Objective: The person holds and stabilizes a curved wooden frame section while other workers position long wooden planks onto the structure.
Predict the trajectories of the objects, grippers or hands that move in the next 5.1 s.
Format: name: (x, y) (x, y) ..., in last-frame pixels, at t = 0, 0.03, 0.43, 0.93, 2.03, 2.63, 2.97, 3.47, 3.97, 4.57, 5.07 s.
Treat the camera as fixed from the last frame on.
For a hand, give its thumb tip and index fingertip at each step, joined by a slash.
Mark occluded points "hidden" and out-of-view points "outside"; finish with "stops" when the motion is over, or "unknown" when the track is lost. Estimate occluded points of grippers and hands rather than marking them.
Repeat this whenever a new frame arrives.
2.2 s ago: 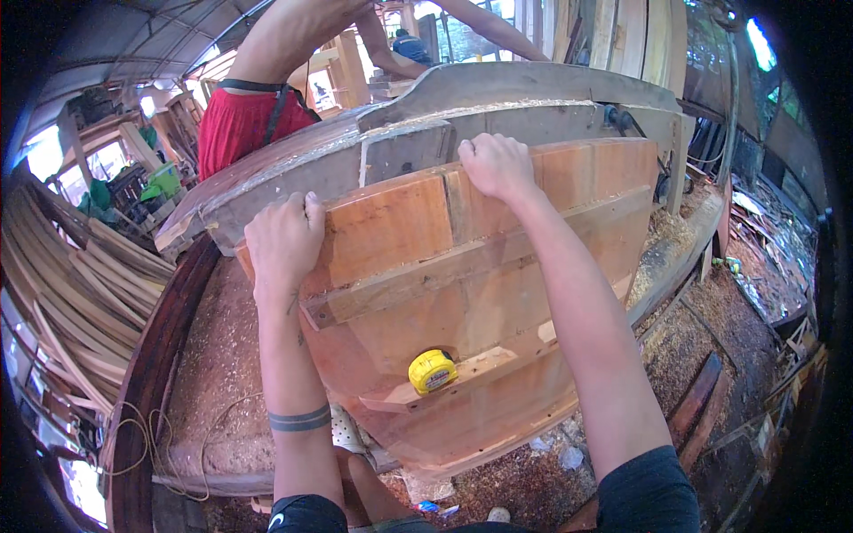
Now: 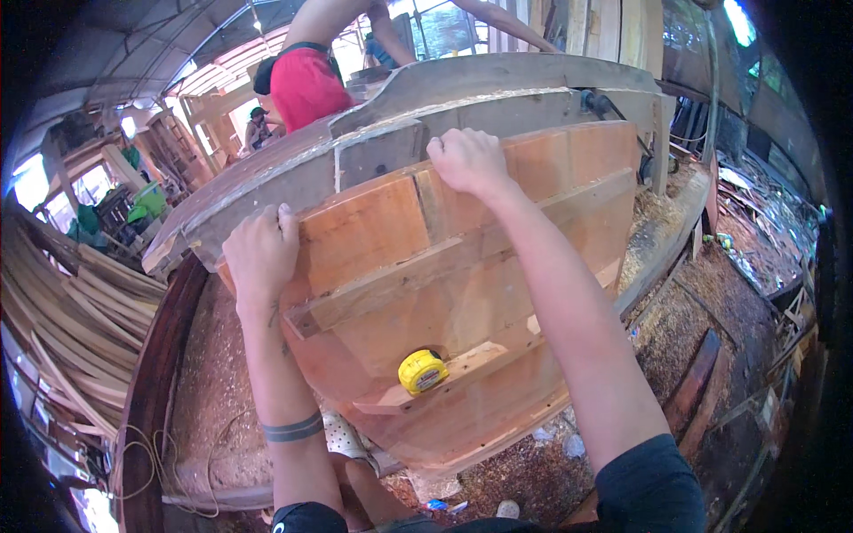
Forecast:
curved wooden frame panel: (436, 301) (436, 301) (437, 299) (437, 299) (437, 301) (437, 302) (429, 305) (419, 302) (415, 299) (440, 298) (445, 295)
left hand: (283, 207)/(276, 228) (283, 207)/(276, 228) (283, 206)/(276, 227) (284, 206)/(276, 228) (284, 207)/(276, 228) (286, 206)/(278, 227) (289, 206)/(283, 228) (287, 211)/(280, 229) (290, 209)/(283, 231) (306, 202)/(301, 222) (314, 195)/(308, 219)
right hand: (434, 138)/(449, 156) (434, 138)/(449, 155) (436, 140)/(449, 155) (436, 140)/(449, 156) (435, 139)/(449, 157) (438, 140)/(452, 156) (438, 138)/(456, 155) (439, 138)/(461, 158) (445, 137)/(464, 158) (471, 122)/(481, 134) (466, 119)/(476, 121)

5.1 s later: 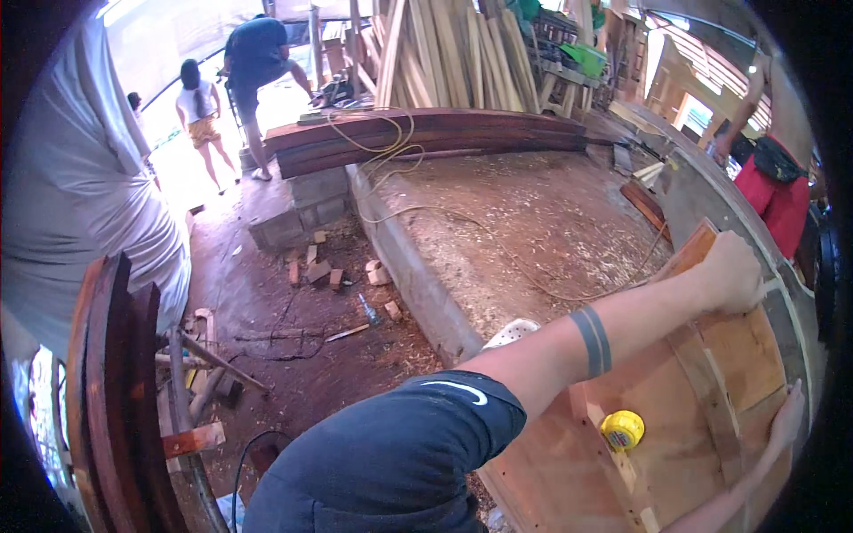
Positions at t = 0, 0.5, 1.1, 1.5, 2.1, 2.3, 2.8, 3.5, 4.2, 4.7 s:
curved wooden frame panel: (680, 420) (673, 425) (688, 443) (691, 429) (693, 425) (690, 434) (693, 447) (691, 426) (683, 413) (684, 418)
left hand: (761, 288)/(739, 283) (759, 296)/(737, 285) (755, 284)/(736, 277) (753, 271)/(735, 266) (748, 265)/(729, 260) (744, 260)/(724, 252) (731, 229)/(710, 219) (744, 260)/(725, 252) (756, 271)/(735, 272) (755, 270)/(735, 269)
right hand: (799, 381)/(796, 389) (798, 400)/(800, 391) (799, 397)/(783, 416) (796, 378)/(783, 395) (794, 371)/(782, 391) (791, 365)/(780, 380) (792, 346)/(782, 350) (790, 364)/(778, 377) (794, 376)/(788, 388) (796, 372)/(789, 387)

